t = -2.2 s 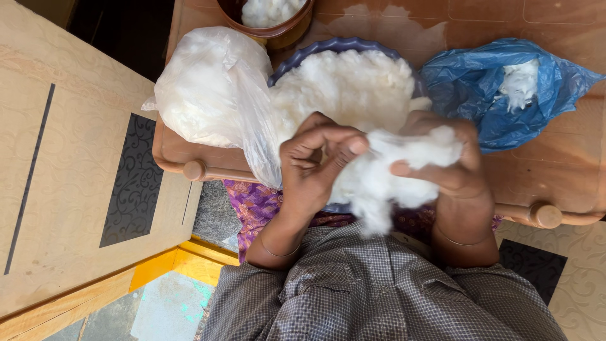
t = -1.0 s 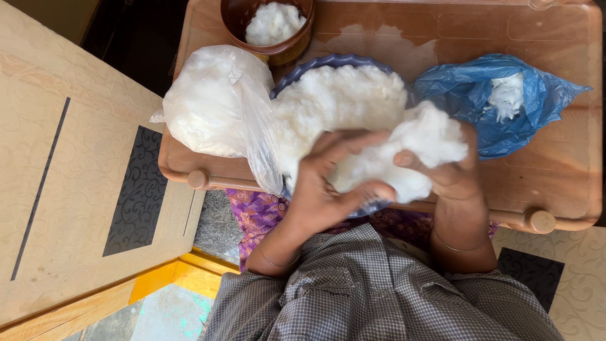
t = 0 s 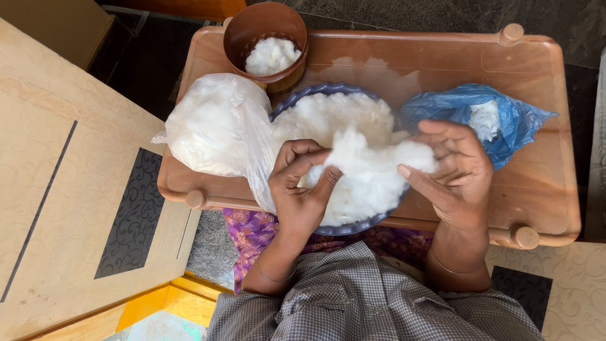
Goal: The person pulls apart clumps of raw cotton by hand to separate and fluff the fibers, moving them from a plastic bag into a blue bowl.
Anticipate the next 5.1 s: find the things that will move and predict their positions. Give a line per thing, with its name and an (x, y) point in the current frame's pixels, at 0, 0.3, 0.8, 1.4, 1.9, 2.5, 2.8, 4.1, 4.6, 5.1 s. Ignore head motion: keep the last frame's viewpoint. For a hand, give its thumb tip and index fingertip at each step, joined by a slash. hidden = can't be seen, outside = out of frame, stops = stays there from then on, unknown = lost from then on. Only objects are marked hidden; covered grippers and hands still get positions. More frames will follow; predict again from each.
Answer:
clump of white cotton: (371, 161) (371, 155) (365, 132) (372, 158) (376, 169) (353, 166) (349, 159) (331, 160) (238, 174) (342, 168)
left hand: (339, 167)/(331, 152) (333, 165)/(320, 143) (356, 181)/(349, 146) (345, 164)/(350, 142) (344, 170)/(335, 174) (359, 181)/(356, 169) (347, 171)/(345, 164) (335, 170)/(321, 147) (254, 184)/(232, 168) (348, 182)/(338, 158)
right hand: (405, 169)/(424, 125) (410, 165)/(432, 122) (353, 203)/(372, 153) (379, 183)/(395, 127) (396, 171)/(403, 159) (386, 178)/(388, 156) (404, 171)/(412, 164) (348, 193)/(374, 127) (361, 153)/(346, 143) (395, 155)/(394, 126)

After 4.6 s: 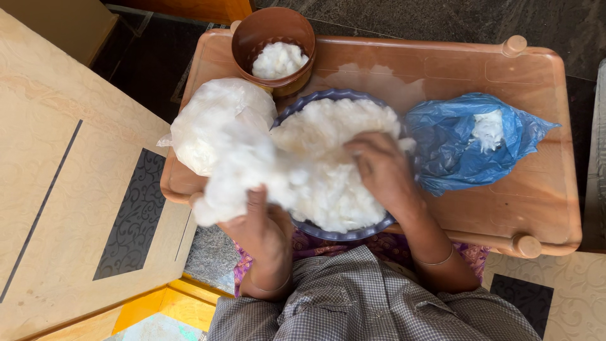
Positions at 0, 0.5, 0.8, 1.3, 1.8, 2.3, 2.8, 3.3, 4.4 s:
clump of white cotton: (244, 175) (349, 172) (367, 172) (376, 174) (361, 158) (344, 158) (347, 162) (344, 160) (363, 164)
left hand: (260, 186)/(238, 170) (355, 186)/(344, 162) (357, 182)/(360, 167) (381, 196)/(378, 175) (366, 190)/(349, 184) (365, 189)/(353, 165) (363, 189)/(358, 164) (360, 188)/(355, 162) (371, 193)/(354, 162)
right hand: (366, 158)/(351, 147) (401, 161)/(400, 132) (405, 189)/(412, 160) (408, 190)/(413, 184) (416, 178)/(413, 173) (416, 176)/(426, 165) (397, 203)/(383, 182) (402, 206)/(382, 186) (400, 209)/(395, 169)

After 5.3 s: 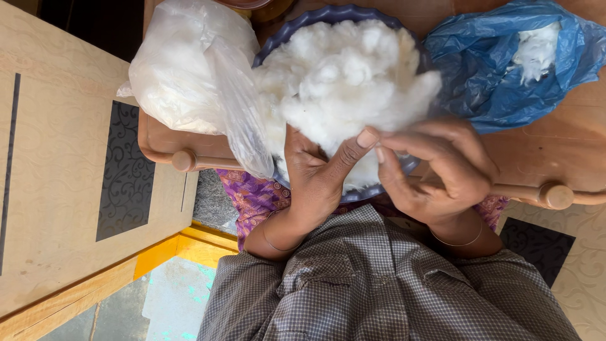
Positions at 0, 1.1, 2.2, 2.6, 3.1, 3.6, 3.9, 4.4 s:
clump of white cotton: (355, 99) (317, 88) (342, 91) (340, 89) (335, 85) (382, 95) (376, 104) (372, 100)
left hand: (370, 137)/(341, 100) (355, 124)/(310, 79) (365, 135)/(335, 86) (360, 137)/(334, 91) (356, 138)/(330, 90) (389, 141)/(366, 102) (382, 139)/(348, 94) (384, 139)/(353, 98)
right hand: (381, 144)/(390, 134) outside/(601, 68) (572, 65)/(568, 47) (585, 67)/(584, 59) outside (416, 144)/(424, 113) (432, 148)/(448, 110) (404, 152)/(408, 118)

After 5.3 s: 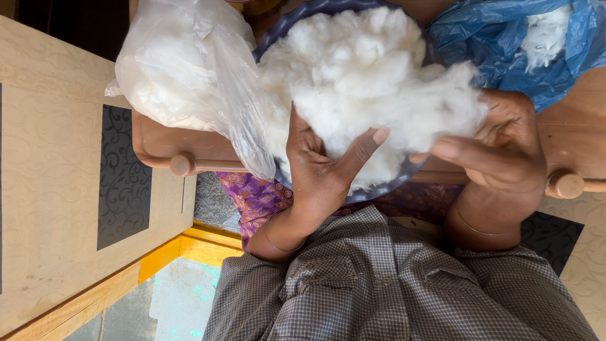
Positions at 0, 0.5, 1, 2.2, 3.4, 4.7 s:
clump of white cotton: (377, 95) (379, 96) (373, 95) (383, 105) (406, 110) (425, 115)
left hand: (380, 135)/(339, 87) (385, 145)/(343, 90) (374, 133)/(321, 76) (394, 151)/(339, 87) (377, 142)/(357, 80) (386, 140)/(376, 125)
right hand: (450, 142)/(462, 91) (408, 140)/(412, 110) (402, 146)/(412, 107) (415, 138)/(402, 92) (413, 136)/(415, 108) (425, 123)/(429, 115)

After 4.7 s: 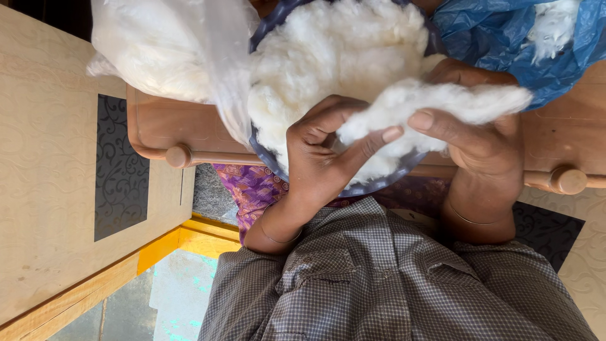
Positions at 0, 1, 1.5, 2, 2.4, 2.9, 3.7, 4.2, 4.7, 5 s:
clump of white cotton: (431, 109) (453, 109) (444, 115) (422, 63) (435, 71) (500, 12) outside outside outside (526, 55)
clear plastic bag of cotton: (172, 45) (172, 45) (172, 45) outside outside outside outside outside outside outside
blue plastic bag: (528, 43) (528, 43) (528, 43) (528, 43) (528, 43) (528, 43) (528, 43) outside outside (541, 61)
left hand: (390, 134)/(380, 118) (382, 134)/(381, 109) (387, 138)/(389, 110) outside outside (295, 8)/outside (318, 14)/outside (285, 21)/outside (276, 39)/(280, 28) (263, 57)/(273, 58)
right hand: (430, 117)/(434, 109) (424, 121)/(434, 98) (407, 124)/(424, 102) (393, 77)/(413, 66) (409, 76)/(427, 62) (454, 10)/outside outside outside outside (496, 41)/(528, 28)

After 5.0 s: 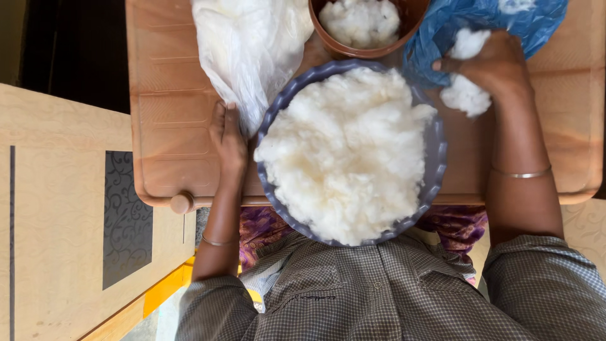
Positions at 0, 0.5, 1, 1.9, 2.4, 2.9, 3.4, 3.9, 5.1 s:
clump of white cotton: (468, 76) (459, 138) (450, 158) (424, 212) (371, 153) (422, 138) (422, 138) (414, 147) (475, 134)
blue bowl of cotton: (350, 152) (349, 137) (343, 119) (352, 130) (342, 134) (368, 126) (364, 122) (357, 131) (353, 131)
clear plastic bag of cotton: (251, 43) (251, 43) (251, 43) (251, 43) (201, 137) (230, 120) (240, 99) (240, 98) (233, 95)
left hand: (232, 105)/(242, 103) (259, 144)/(263, 147) (248, 152)/(259, 152) (274, 157)/(277, 167) (219, 172)/(228, 153) (260, 163)/(245, 148) (279, 140)/(272, 121) (299, 165)/(301, 156) (264, 196)/(241, 171)
right hand: (439, 67)/(466, 52) (442, 131)/(449, 114) (420, 155)/(426, 147) (380, 205)/(379, 177) (344, 174)/(338, 147) (388, 150)/(384, 132) (388, 153)/(382, 134) (384, 162)/(377, 143) (486, 106)/(472, 63)

